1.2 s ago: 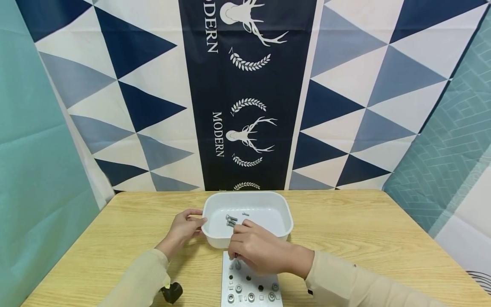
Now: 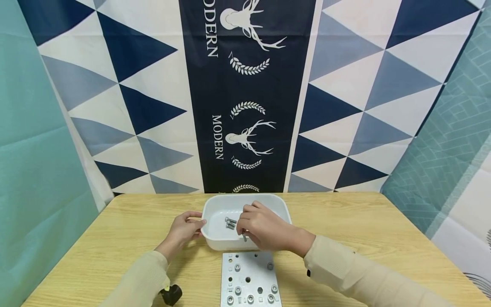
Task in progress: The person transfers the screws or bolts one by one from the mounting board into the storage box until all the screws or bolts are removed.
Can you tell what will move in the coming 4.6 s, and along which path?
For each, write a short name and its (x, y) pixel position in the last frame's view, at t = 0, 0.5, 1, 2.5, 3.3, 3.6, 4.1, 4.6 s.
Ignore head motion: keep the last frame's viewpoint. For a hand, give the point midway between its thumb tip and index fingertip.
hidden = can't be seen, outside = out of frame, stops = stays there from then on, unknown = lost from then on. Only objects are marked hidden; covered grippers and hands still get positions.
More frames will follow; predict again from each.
silver socket-head bolt: (245, 236) (246, 229) (246, 220) (246, 216) stops
right hand: (250, 234) (252, 226) (251, 217) (265, 240) (281, 285) (278, 294) (272, 304) (273, 301)

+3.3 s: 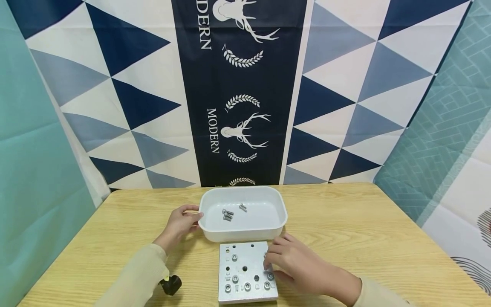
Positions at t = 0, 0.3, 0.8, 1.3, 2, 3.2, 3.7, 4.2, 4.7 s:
silver socket-head bolt: (267, 285) (267, 285) (267, 285) (267, 283) (266, 269) (257, 217) (254, 208) (250, 198) (249, 215)
right hand: (277, 271) (274, 280) (268, 290) (269, 287) (272, 269) (264, 217) (261, 208) (256, 198) (255, 198)

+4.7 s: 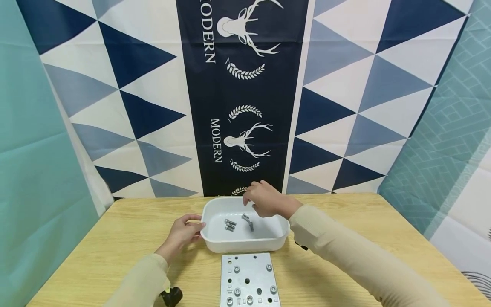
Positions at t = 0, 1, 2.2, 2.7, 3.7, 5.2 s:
silver socket-head bolt: (249, 299) (249, 299) (250, 299) (249, 299) (249, 298) (249, 277)
right hand: (257, 207) (255, 266) (255, 299) (253, 301) (254, 298) (256, 277)

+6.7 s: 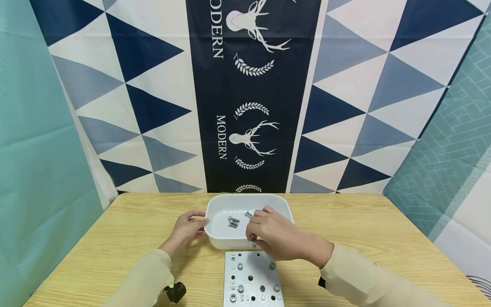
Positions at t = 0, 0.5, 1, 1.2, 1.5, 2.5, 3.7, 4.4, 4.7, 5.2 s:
silver socket-head bolt: (254, 242) (251, 227) (256, 220) (257, 215) (255, 210) hidden (257, 214) stops
right hand: (262, 241) (257, 227) (263, 218) (264, 214) (262, 209) (259, 221) (240, 280) (238, 301) stops

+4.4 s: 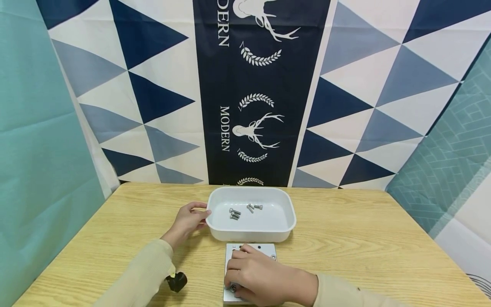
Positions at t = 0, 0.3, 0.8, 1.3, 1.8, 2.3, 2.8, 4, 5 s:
silver socket-head bolt: (233, 287) (233, 288) (233, 288) (233, 287) (236, 276) (243, 266) (251, 246) (258, 210) (264, 214)
right hand: (239, 292) (238, 292) (239, 291) (239, 287) (242, 273) (248, 264) (259, 244) (265, 209) (288, 223)

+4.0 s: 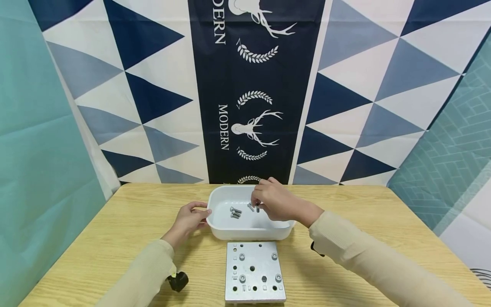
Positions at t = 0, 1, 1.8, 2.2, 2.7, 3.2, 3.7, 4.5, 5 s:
black hex bolt: (264, 279) (264, 279) (264, 279) (264, 279) (264, 279) (264, 279) (264, 280) (263, 275) (263, 264)
right hand: (265, 206) (289, 220) (280, 257) (277, 261) (274, 271) (270, 278) (270, 283) (272, 277) (272, 260)

